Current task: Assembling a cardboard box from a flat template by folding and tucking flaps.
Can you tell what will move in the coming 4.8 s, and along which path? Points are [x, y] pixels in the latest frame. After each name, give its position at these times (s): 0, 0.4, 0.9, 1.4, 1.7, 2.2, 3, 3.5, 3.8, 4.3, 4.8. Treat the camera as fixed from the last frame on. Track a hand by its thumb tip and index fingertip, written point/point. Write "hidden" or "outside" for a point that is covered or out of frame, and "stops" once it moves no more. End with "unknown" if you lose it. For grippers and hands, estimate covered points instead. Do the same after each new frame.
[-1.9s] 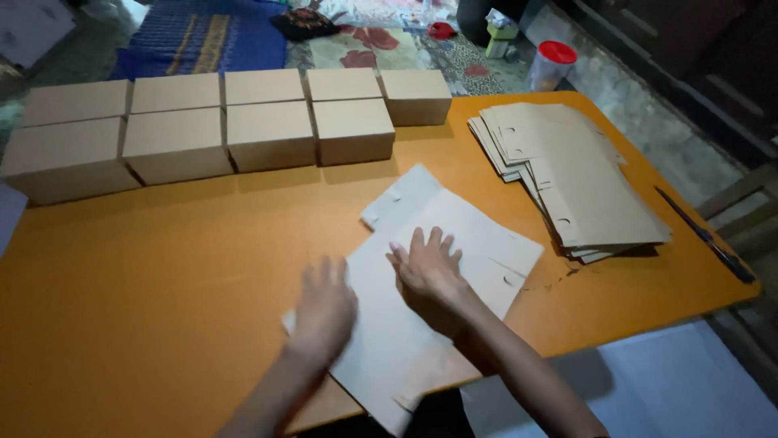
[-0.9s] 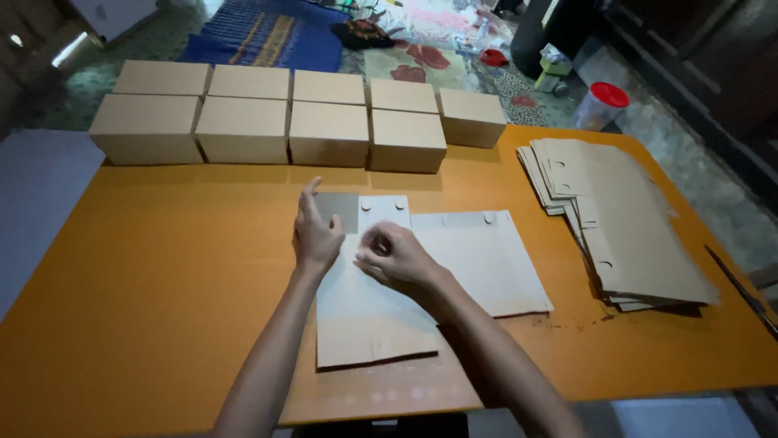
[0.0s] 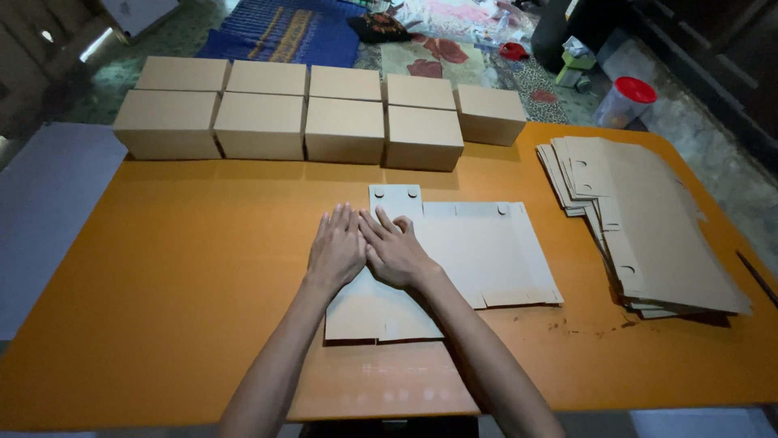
cardboard box template with white inside: [419, 263] [421, 263] [421, 262] [423, 262] [425, 262] [423, 264] [421, 261] [405, 254] stops
left hand: [359, 237]/[355, 214] [360, 237]/[356, 214] [369, 236]/[368, 226] [365, 237]/[370, 207] [397, 226]/[384, 219] [406, 235]/[394, 220] [415, 248]/[405, 219] [413, 241]/[415, 216] [420, 241]/[418, 212] [437, 249]/[429, 219] [438, 249]/[430, 219]
right hand: [368, 246]/[358, 220] [367, 252]/[356, 218] [360, 207]/[371, 180] [392, 203]/[396, 201] [391, 258]/[395, 230] [395, 255]/[385, 229] [419, 219]/[427, 199] [416, 240]/[410, 218] [419, 241]/[409, 215] [429, 207]/[443, 178] [451, 242]/[451, 225]

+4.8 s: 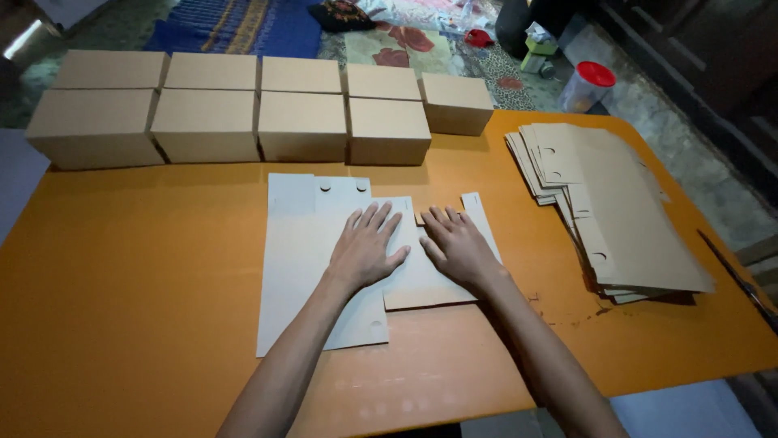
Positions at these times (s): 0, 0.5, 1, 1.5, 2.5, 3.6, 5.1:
cardboard box template with white inside: [378, 258] [377, 256] [376, 257] [377, 256] [377, 256] [374, 255] [393, 305]
left hand: [408, 249]/[399, 216] [411, 250]/[412, 215] [429, 243]/[425, 213] [422, 241]/[428, 208] [437, 241]/[437, 216] [412, 227]/[417, 214] outside/[381, 387]
right hand: [422, 240]/[421, 221] [423, 242]/[423, 216] [430, 244]/[428, 213] [436, 223]/[435, 210] [459, 230]/[466, 222] [434, 237]/[463, 213] [431, 419]/[437, 377]

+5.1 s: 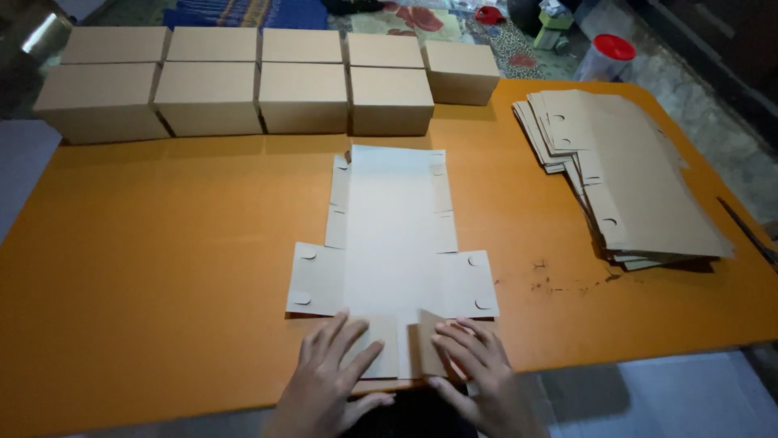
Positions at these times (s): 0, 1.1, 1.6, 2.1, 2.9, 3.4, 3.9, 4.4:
cardboard box template with white inside: [393, 268] [403, 234] [402, 231] [410, 232] [427, 213] stops
left hand: [395, 400]/[380, 346] [368, 278]/[370, 252] [383, 292]/[355, 256] [376, 281]/[365, 216] [367, 224]/[367, 226] stops
right hand: [429, 377]/[435, 336] [455, 301]/[443, 258] [451, 305]/[442, 262] [446, 290]/[434, 249] [393, 239]/[392, 214] [405, 245]/[428, 229] [368, 284]/[375, 272] [365, 259]/[376, 253]

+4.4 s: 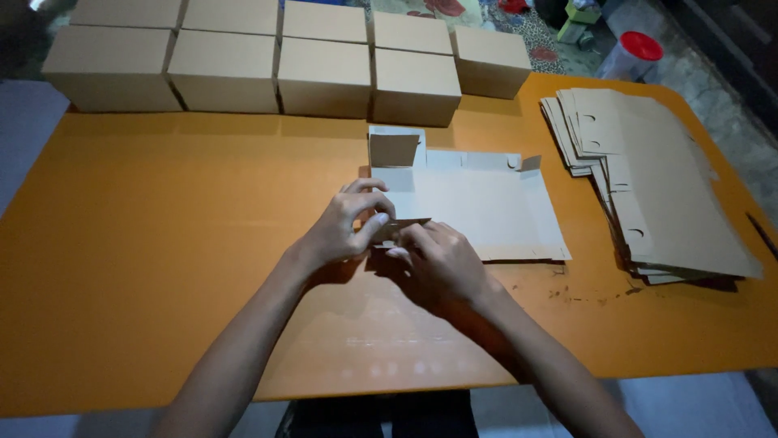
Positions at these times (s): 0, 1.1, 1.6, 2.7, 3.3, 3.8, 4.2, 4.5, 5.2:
cardboard box template with white inside: [453, 208] [454, 203] [454, 203] [455, 202] [456, 201] [458, 207] [460, 209] [455, 217] [433, 267]
left hand: [386, 217]/[389, 217] [390, 217]/[392, 219] [395, 215]/[390, 220] [400, 216]/[396, 222] [404, 237]/[398, 230] [404, 232]/[390, 234] [403, 235]/[391, 233] [392, 220]/[395, 215] [382, 338]/[408, 325]
right hand: [384, 255]/[397, 251] [395, 239]/[400, 251] [398, 236]/[402, 247] [403, 236]/[407, 238] [409, 225]/[418, 222] [414, 231]/[417, 226] [431, 235]/[429, 234] [429, 268]/[426, 263] [492, 302]/[457, 273]

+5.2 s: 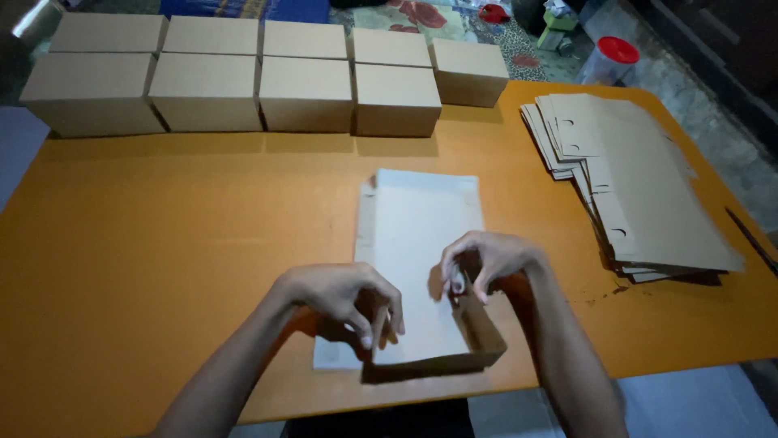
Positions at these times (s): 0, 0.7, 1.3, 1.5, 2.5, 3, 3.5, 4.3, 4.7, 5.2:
cardboard box template with white inside: [419, 277] [340, 248] [308, 233] [305, 230] [298, 223] [294, 225] [293, 227] [293, 229] [295, 230] [299, 235]
left hand: [371, 351]/[396, 337] [419, 281]/[426, 266] [391, 236]/[400, 222] [402, 233]/[408, 223] [391, 226]/[398, 226] [390, 224]/[398, 226] [392, 218]/[402, 223] [391, 220]/[402, 224] [393, 225]/[402, 225] [394, 262]/[404, 243]
right hand: [480, 309]/[444, 281] [495, 175]/[493, 172] [422, 294]/[420, 272] [420, 268]/[418, 258] [392, 264]/[403, 260] [399, 253]/[402, 251] [399, 252]/[401, 252] [405, 244]/[402, 247] [405, 244]/[407, 230] [406, 244]/[410, 243]

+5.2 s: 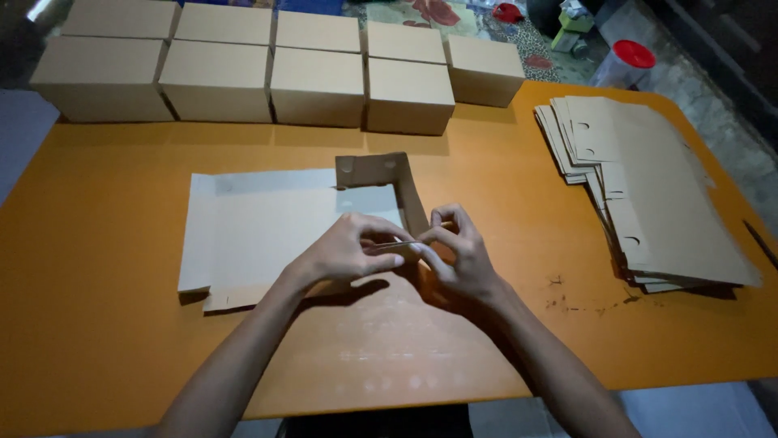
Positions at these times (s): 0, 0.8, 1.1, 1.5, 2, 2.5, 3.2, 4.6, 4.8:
cardboard box template with white inside: [306, 231] [400, 261] [402, 259] [397, 263] [403, 257] [404, 253] [410, 247] [415, 247] [413, 237]
left hand: [402, 262]/[413, 243] [390, 340]/[419, 316] [330, 289]/[347, 263] [337, 303]/[357, 253] [368, 268]/[372, 218] [367, 250]/[359, 178] [374, 267]/[371, 187] [386, 230]/[369, 211] [381, 234]/[369, 206]
right hand: [415, 244]/[420, 243] [482, 196]/[474, 218] [456, 224]/[455, 225] [440, 236]/[433, 225] [422, 254]/[422, 234] [424, 240]/[423, 235] [463, 272]/[444, 206] [460, 228]/[458, 206] [460, 223]/[456, 207]

